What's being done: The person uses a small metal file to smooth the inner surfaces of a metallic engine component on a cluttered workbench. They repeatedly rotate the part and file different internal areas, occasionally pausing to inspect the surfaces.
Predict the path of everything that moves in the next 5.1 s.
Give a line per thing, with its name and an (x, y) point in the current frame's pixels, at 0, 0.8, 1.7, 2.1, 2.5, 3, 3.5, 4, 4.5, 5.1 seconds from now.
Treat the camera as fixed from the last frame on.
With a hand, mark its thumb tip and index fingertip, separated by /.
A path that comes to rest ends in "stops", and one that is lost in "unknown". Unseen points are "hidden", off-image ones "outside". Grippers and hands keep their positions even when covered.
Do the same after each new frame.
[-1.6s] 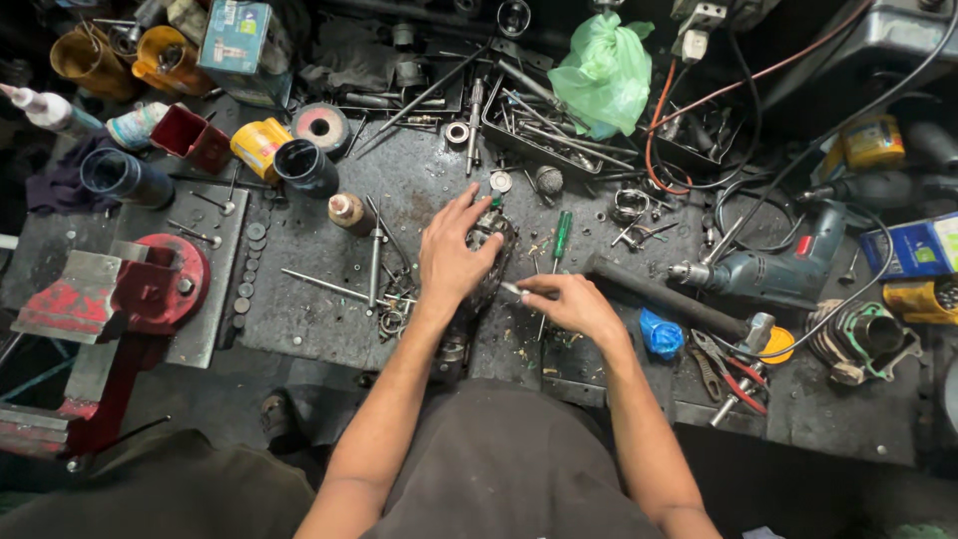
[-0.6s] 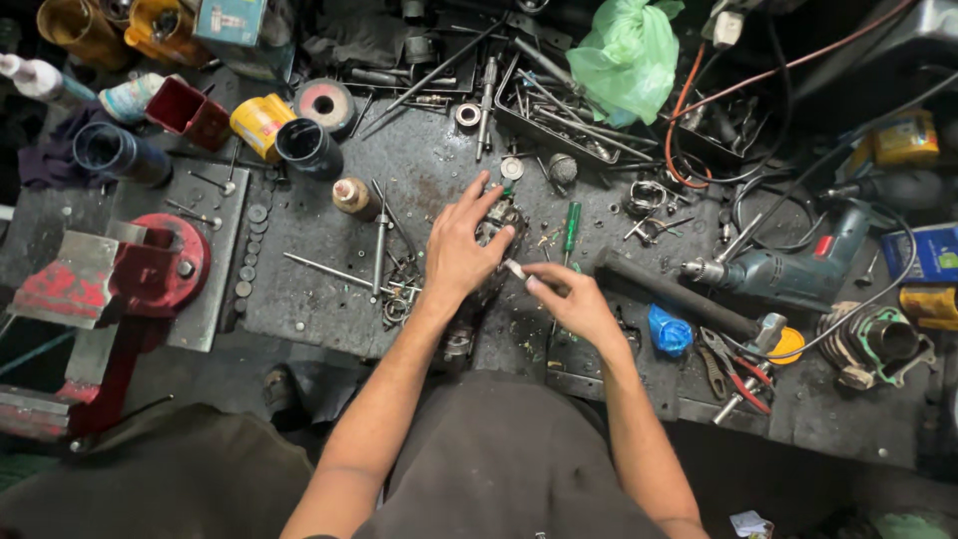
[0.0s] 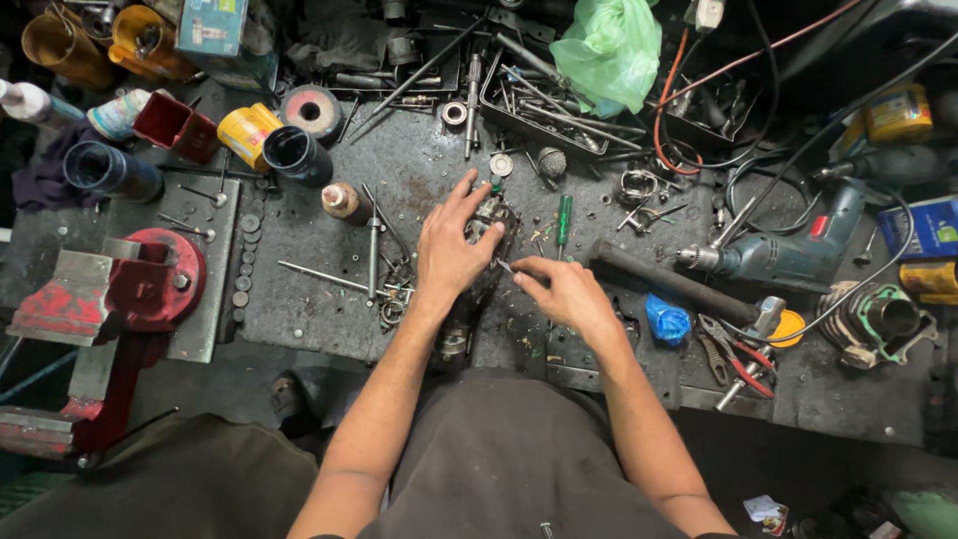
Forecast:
small metal file with handle: (531, 279) (533, 278) (533, 273) (531, 273) (533, 275) (527, 268) (535, 258) (533, 277) stops
left hand: (498, 230)/(487, 183) (472, 221)/(450, 161) (493, 238)/(509, 217) (494, 236)/(507, 219) stops

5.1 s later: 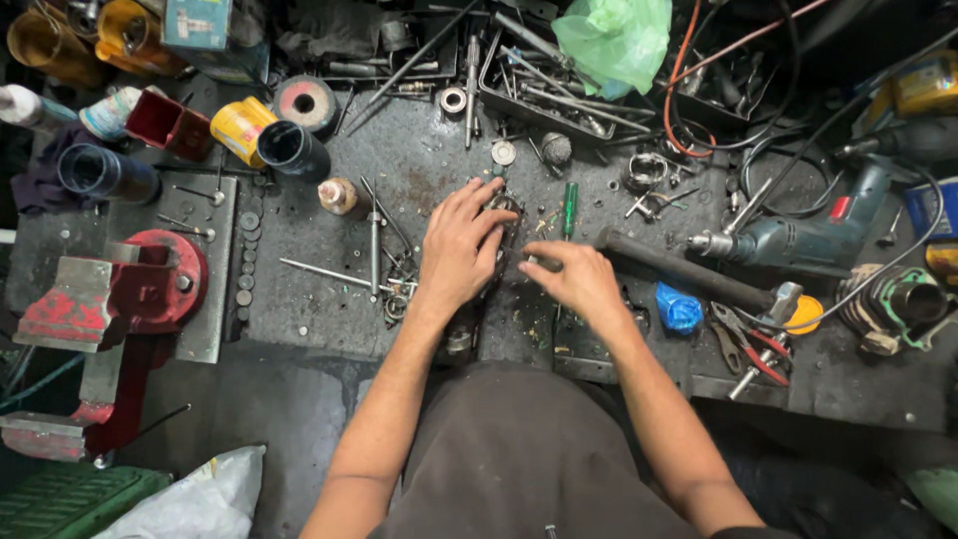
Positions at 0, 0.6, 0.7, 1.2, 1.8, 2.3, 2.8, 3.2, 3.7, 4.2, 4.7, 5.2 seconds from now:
small metal file with handle: (545, 264) (589, 231) (562, 249) (531, 255) (542, 257) (542, 258) (536, 262) (541, 247) (535, 260) (534, 262) (542, 271) (534, 273)
right hand: (523, 267)/(529, 250) (564, 220)/(577, 204) (536, 254)/(542, 232) (512, 252)/(517, 230) (520, 262)/(529, 244) (519, 251)/(533, 230) (516, 259)/(530, 242) (521, 245)/(527, 237) (517, 256)/(526, 247) (519, 259)/(529, 249) (521, 249)/(523, 259) (520, 268)/(525, 262)

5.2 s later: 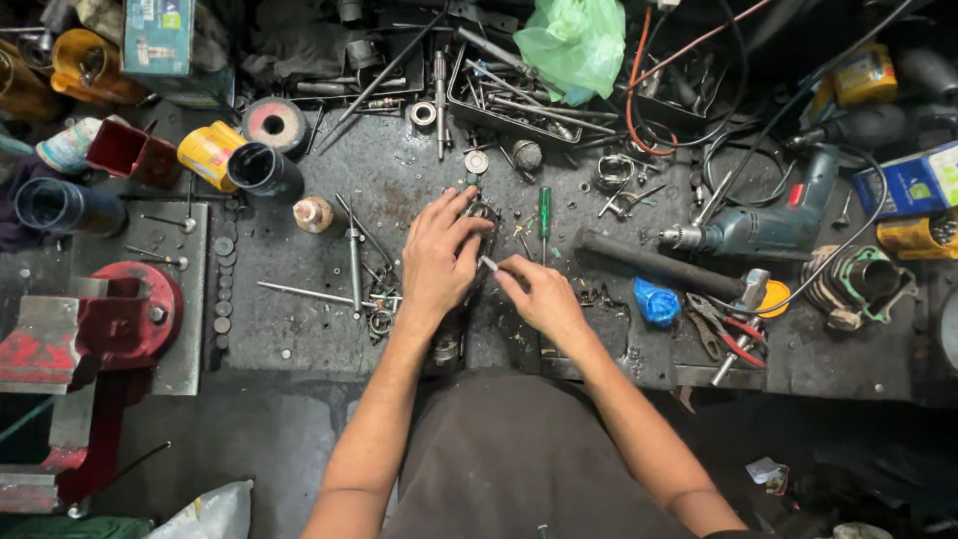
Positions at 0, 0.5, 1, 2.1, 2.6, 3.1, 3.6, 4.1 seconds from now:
small metal file with handle: (513, 279) (515, 273) (507, 265) (520, 270) (520, 272) (543, 249) (517, 253) (523, 259)
right hand: (499, 275)/(503, 269) (502, 275)/(504, 267) (488, 271)/(496, 260) (502, 266)/(508, 254) (498, 272)/(506, 261) (520, 243)/(528, 232) (500, 253)/(507, 246) (499, 263)/(506, 253)

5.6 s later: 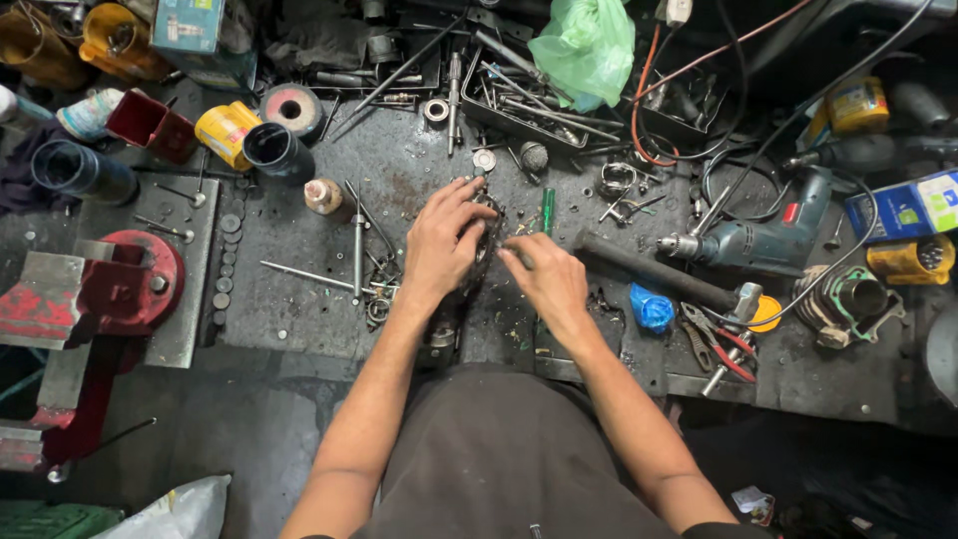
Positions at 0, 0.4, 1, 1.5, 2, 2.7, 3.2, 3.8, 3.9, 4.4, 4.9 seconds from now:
metal engine cylinder head: (454, 250) (454, 250) (454, 252) (454, 254) (455, 239) (451, 275) (443, 290) (458, 287) (477, 289) (485, 289) (486, 289)
small metal file with handle: (522, 259) (523, 250) (536, 251) (514, 279) (548, 312) (598, 286) (569, 285) (547, 304) (541, 310) stops
left hand: (478, 225)/(487, 213) (479, 225)/(488, 214) (478, 226)/(486, 215) (480, 229)/(484, 211) (470, 248)/(430, 199) (454, 326)/(435, 304) (448, 236)/(450, 208) (441, 255)/(438, 237) (473, 260)/(476, 242) (490, 255)/(493, 245) (491, 255)/(493, 246)
right hand: (502, 252)/(511, 242) (502, 248)/(508, 239) (513, 246)/(523, 241) (495, 276)/(499, 268) (540, 292)/(530, 293) (610, 252)/(596, 248) (580, 250)/(566, 245) (538, 314)/(540, 285) (524, 320)/(520, 296) (527, 323)/(521, 304) (527, 318)/(522, 296)

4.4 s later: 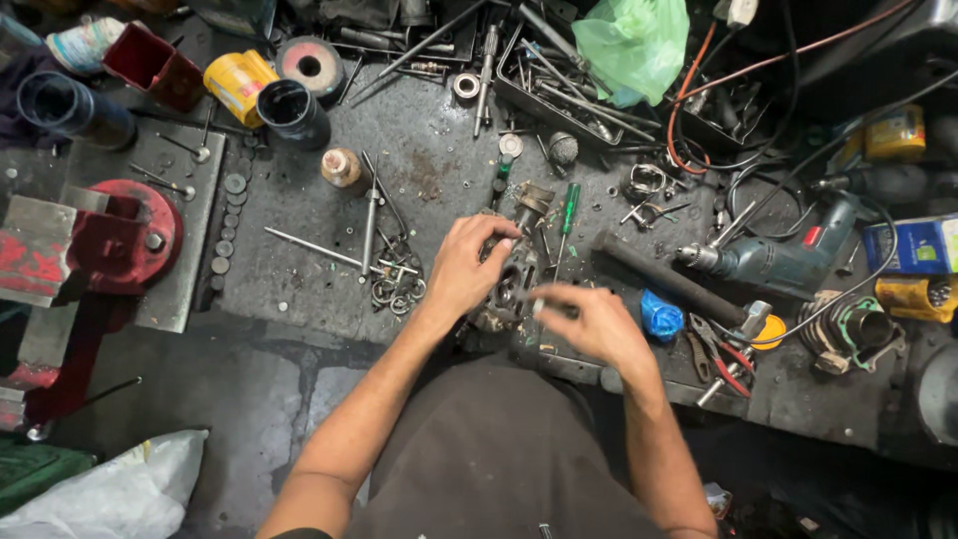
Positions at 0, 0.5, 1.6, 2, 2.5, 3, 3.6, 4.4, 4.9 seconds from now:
right hand: (536, 318)/(531, 297) (537, 313)/(533, 289) (531, 319)/(524, 304) (542, 321)/(538, 305) (532, 313)/(530, 295) (536, 309)/(534, 289) (532, 312)/(532, 295) (544, 304)/(540, 279) (531, 317)/(525, 293)

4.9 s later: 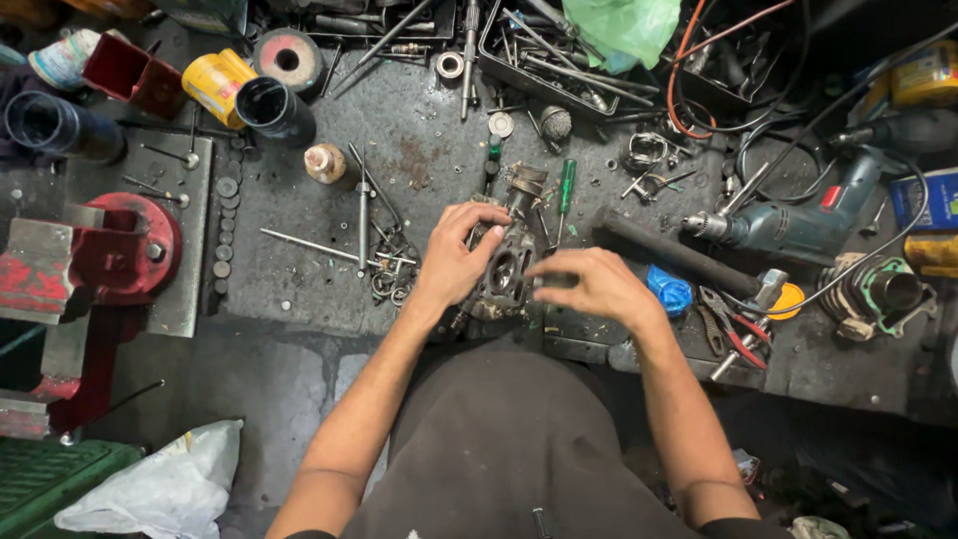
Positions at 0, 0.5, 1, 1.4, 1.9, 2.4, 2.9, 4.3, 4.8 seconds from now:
small metal file with handle: (554, 280) (554, 289) (559, 288) (538, 303) (544, 293) (542, 292) (543, 289) (554, 287) (581, 297)
right hand: (533, 299)/(525, 275) (536, 300)/(532, 273) (544, 293)/(544, 277) (519, 298)/(520, 293) (525, 294)/(525, 288) (523, 305)/(526, 297) (520, 298)/(524, 286) (538, 289)/(537, 262) (568, 271)/(552, 267)

